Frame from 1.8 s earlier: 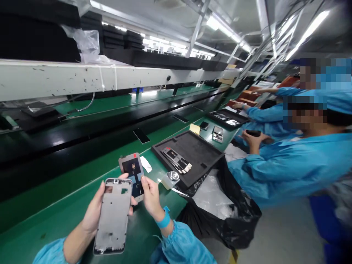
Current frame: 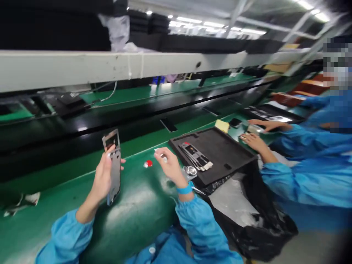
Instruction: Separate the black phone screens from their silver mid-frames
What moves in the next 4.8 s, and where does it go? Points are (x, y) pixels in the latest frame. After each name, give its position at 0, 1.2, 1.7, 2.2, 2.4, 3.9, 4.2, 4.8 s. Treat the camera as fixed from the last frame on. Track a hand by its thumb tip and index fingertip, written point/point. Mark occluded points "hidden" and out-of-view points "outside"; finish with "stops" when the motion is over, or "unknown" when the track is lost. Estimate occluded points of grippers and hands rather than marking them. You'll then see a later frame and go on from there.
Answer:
silver phone mid-frame: (114, 176) (102, 189) (87, 175) (68, 175) (54, 181) (63, 179) (52, 187) (79, 170)
black phone screen: (112, 147) (121, 158) (127, 166) (102, 178) (98, 179) hidden (102, 163) (90, 166)
left hand: (112, 156)/(116, 148) (78, 159)/(111, 147) (45, 159)/(73, 138) (15, 163)/(41, 141) outside/(27, 143) (48, 177)/(54, 150) (27, 175)/(39, 155) (67, 155)/(68, 147)
right hand: (154, 154)/(157, 161) (133, 159)/(117, 170) (130, 196)/(122, 168) (114, 194)/(98, 174) (111, 194)/(93, 177) unknown

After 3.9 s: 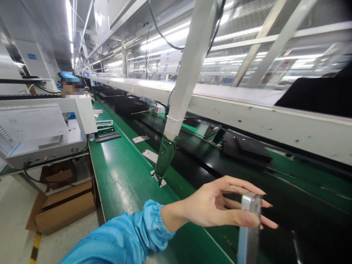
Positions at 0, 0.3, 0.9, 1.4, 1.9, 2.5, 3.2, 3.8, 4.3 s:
silver phone mid-frame: (249, 233) (251, 238) (282, 260) (283, 259) outside outside (244, 226) (249, 227) (253, 232)
black phone screen: hidden outside (254, 250) (279, 263) outside outside (225, 219) (234, 223) (248, 235)
left hand: (262, 229)/(261, 195) (262, 212)/(257, 191) (306, 239)/(286, 213) (318, 262)/(306, 233) outside (330, 258)/outside (241, 178)/(255, 182) (241, 182)/(249, 183) (236, 181)/(247, 184)

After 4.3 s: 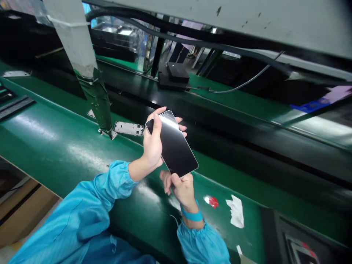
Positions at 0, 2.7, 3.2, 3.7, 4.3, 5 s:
black phone screen: (172, 144) (314, 197) stops
silver phone mid-frame: (129, 129) (150, 139) (161, 138) (168, 124) (193, 169) (206, 212)
black phone screen: hidden hidden hidden outside (236, 215) (261, 205)
left hand: (157, 110)/(166, 109) (145, 146)/(142, 124) (162, 146)/(163, 130) (178, 111)/(174, 121) (199, 150)/(220, 174) (199, 252)/(247, 204)

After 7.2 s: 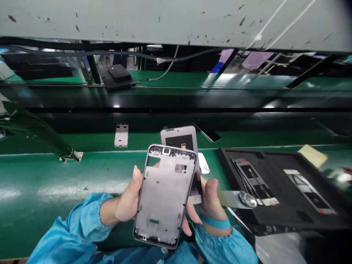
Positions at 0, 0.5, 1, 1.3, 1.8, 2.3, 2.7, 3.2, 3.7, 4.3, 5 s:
silver phone mid-frame: (165, 197) (165, 207) (146, 168) (132, 151) (132, 145) (135, 146) (136, 148) (131, 147) (141, 150) (143, 155) (146, 158)
black phone screen: (183, 158) (190, 163) (192, 161) (193, 160) (212, 159) (184, 160) (176, 161) (178, 160) (166, 156) (160, 159) (152, 152)
left hand: (134, 162)/(197, 178) (138, 167)/(195, 181) (118, 138)/(170, 144) (103, 126)/(144, 121) (106, 125)/(143, 120) (115, 129)/(144, 124) (124, 142)/(129, 108) (127, 155)/(127, 110) (138, 157)/(134, 119) (144, 159)/(142, 123) (154, 161)/(147, 126)
right hand: (211, 178)/(171, 171) (199, 183)/(177, 180) unknown

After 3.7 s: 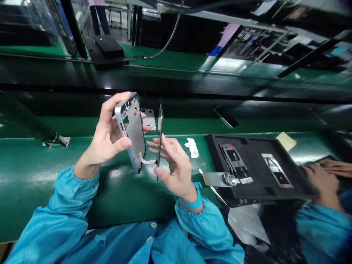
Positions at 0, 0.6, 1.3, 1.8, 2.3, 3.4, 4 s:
silver phone mid-frame: (132, 133) (135, 138) (138, 141) (149, 153) (143, 147) (137, 148) (130, 139)
black phone screen: (160, 139) (153, 143) (144, 136) (155, 151) (148, 146) (137, 148) (130, 139)
left hand: (129, 140)/(124, 96) (136, 142)/(134, 101) (146, 144)/(140, 106) (159, 161)/(156, 119) (157, 161)/(159, 120) (120, 107)/(140, 113) (117, 102)/(124, 104)
right hand: (153, 171)/(159, 134) (147, 173)/(152, 135) (139, 165)/(143, 129) (147, 177)/(143, 146) unknown

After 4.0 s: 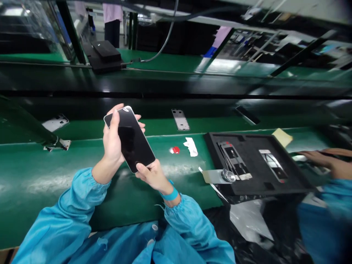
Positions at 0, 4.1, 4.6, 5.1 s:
black phone screen: (130, 139) (194, 103) stops
silver phone mid-frame: (180, 120) (182, 141) (183, 140) (176, 162)
black phone screen: (273, 165) hidden hidden (298, 154)
left hand: (116, 105)/(123, 106) (176, 102)/(190, 102) (174, 105)/(197, 106) (169, 111)/(206, 113)

